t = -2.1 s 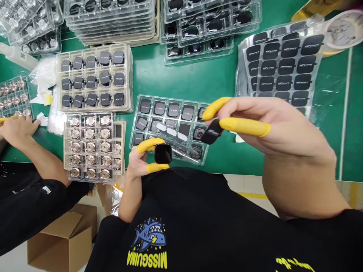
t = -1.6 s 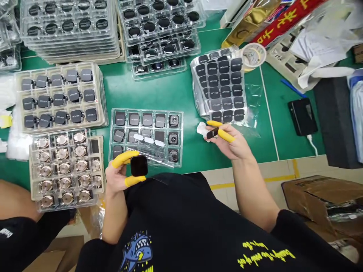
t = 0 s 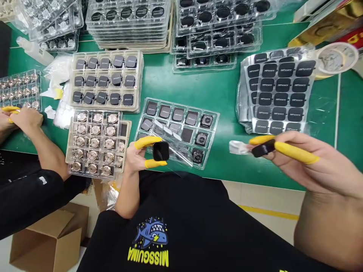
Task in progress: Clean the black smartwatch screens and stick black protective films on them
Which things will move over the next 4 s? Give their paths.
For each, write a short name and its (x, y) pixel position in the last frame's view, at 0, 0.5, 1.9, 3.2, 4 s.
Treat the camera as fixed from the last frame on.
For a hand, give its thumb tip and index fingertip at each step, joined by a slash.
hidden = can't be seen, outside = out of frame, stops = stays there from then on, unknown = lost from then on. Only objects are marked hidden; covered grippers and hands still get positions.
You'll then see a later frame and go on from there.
black protective film: (263, 148) (257, 147) (246, 145) (167, 152) (166, 152)
clear strip of black films: (171, 136) (175, 144) (181, 152) hidden hidden
right hand: (272, 148)/(273, 146) (265, 144)/(267, 143) (251, 142)/(252, 143) (167, 150)/(175, 152) (166, 148)/(173, 152)

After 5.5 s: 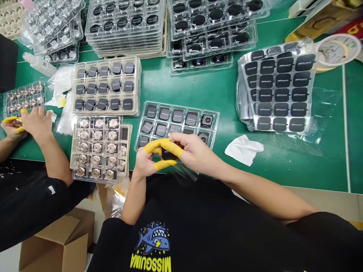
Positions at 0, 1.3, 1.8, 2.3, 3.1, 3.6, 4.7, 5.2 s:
black smartwatch: (169, 154) (189, 132) stops
black protective film: (169, 153) (189, 132) stops
black smartwatch: hidden (182, 152) (182, 151) (182, 151) (157, 168) (165, 167) (141, 162) (150, 160)
clear strip of black films: (183, 174) hidden (151, 149) (146, 146) (134, 147) hidden (154, 154) (160, 150)
right hand: (158, 147)/(171, 153) (184, 157)/(185, 154) (184, 156)/(183, 152) (185, 156)/(184, 152) (148, 188)/(153, 158) (163, 165)/(162, 161) (326, 120)/(340, 121) (311, 118)/(328, 111)

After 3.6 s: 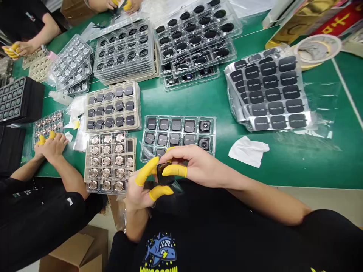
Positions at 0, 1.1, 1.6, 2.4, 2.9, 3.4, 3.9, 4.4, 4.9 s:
white cleaning cloth: (248, 152) (248, 152) (248, 152) (245, 141) (163, 167) (179, 144) (162, 168) (168, 159) (158, 156)
black smartwatch: (165, 174) (145, 172) (152, 169) (166, 164) (164, 163) (162, 163) (164, 162) (162, 167) (165, 169)
clear strip of black films: hidden (157, 164) (162, 159) (171, 150) (171, 149) (164, 141) (168, 141) (165, 144) (171, 144)
left hand: (170, 193)/(159, 166) (149, 175)/(136, 164) unknown
right hand: (159, 171)/(160, 168) (320, 117)/(335, 116) (315, 113)/(332, 105) (241, 149)/(244, 149) (180, 173)/(161, 172) (193, 151)/(173, 145) (180, 168)/(165, 174) (187, 167)/(168, 168) (175, 165)/(158, 163)

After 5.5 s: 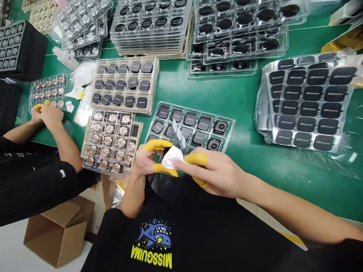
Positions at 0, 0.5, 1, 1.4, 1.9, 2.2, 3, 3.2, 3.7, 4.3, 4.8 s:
white cleaning cloth: (172, 158) (184, 142) (175, 156) (166, 143) (186, 143) (167, 144) (185, 149) (179, 146) (180, 152) (191, 137) (181, 153)
clear strip of black films: (179, 134) (179, 131) (177, 134) (178, 131) (170, 133) (170, 132) (168, 185) (168, 185) (171, 135) (180, 143) (176, 139)
left hand: (172, 180)/(170, 145) (172, 172)/(165, 142) (172, 179)/(167, 144) (172, 173)/(164, 143) (172, 175)/(162, 142) (174, 177)/(165, 145) (173, 178)/(166, 143) (172, 178)/(167, 143) (181, 176)/(174, 148) (178, 174)/(171, 145) (178, 174)/(172, 144)
right hand: (192, 170)/(173, 165) (195, 149)/(178, 146) (192, 169)/(172, 161) (184, 151)/(165, 145) (203, 151)/(179, 142) (181, 155)/(163, 148) (193, 155)/(180, 155) (183, 154)/(176, 154) (174, 151)/(174, 149) (185, 134)/(184, 138) (181, 152)/(178, 154)

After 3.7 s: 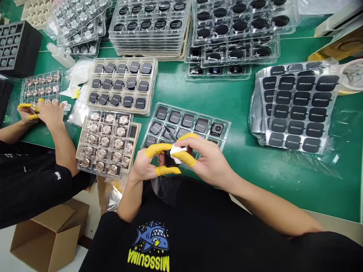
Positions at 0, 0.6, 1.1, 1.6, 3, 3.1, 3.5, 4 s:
white cleaning cloth: (178, 153) (188, 138) (179, 155) (191, 148) (175, 158) (171, 165) (173, 156) (181, 166)
clear strip of black films: (170, 136) (178, 144) (175, 140) (179, 146) (177, 140) (177, 141) (167, 190) (178, 144)
left hand: (180, 178)/(172, 149) (177, 176)/(170, 147) (177, 176)/(171, 146) (177, 176)/(167, 145) (174, 187)/(170, 150) (175, 188)/(171, 152) (179, 178)/(173, 151) (175, 185)/(168, 149)
right hand: (173, 153)/(173, 150) (184, 135)/(183, 140) (180, 153)/(178, 155) (189, 145)/(189, 148) (177, 159)/(172, 159) (173, 163)/(168, 164) (181, 150)/(176, 152) (184, 165)/(182, 165)

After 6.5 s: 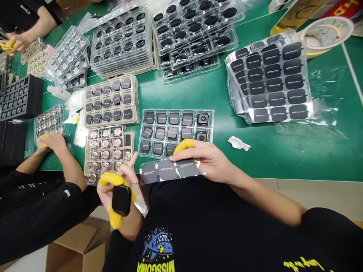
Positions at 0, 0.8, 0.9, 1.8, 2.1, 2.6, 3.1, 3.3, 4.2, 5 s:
black smartwatch: hidden (154, 186) (156, 187) (154, 173) (160, 176) (156, 185) (161, 174) (161, 175) (161, 177) (163, 179)
clear strip of black films: (168, 170) (173, 160) (170, 160) (167, 156) (171, 157) (171, 154) (171, 156) (172, 157) (171, 161) (169, 163)
right hand: (181, 159)/(170, 162) (178, 151)/(175, 149) (178, 150)/(175, 150) (190, 153)/(179, 145) (178, 159)/(176, 145) (175, 150)/(183, 150) (174, 164)/(175, 142) (178, 163)/(176, 146) (176, 164)/(176, 153) (174, 173)/(173, 159)

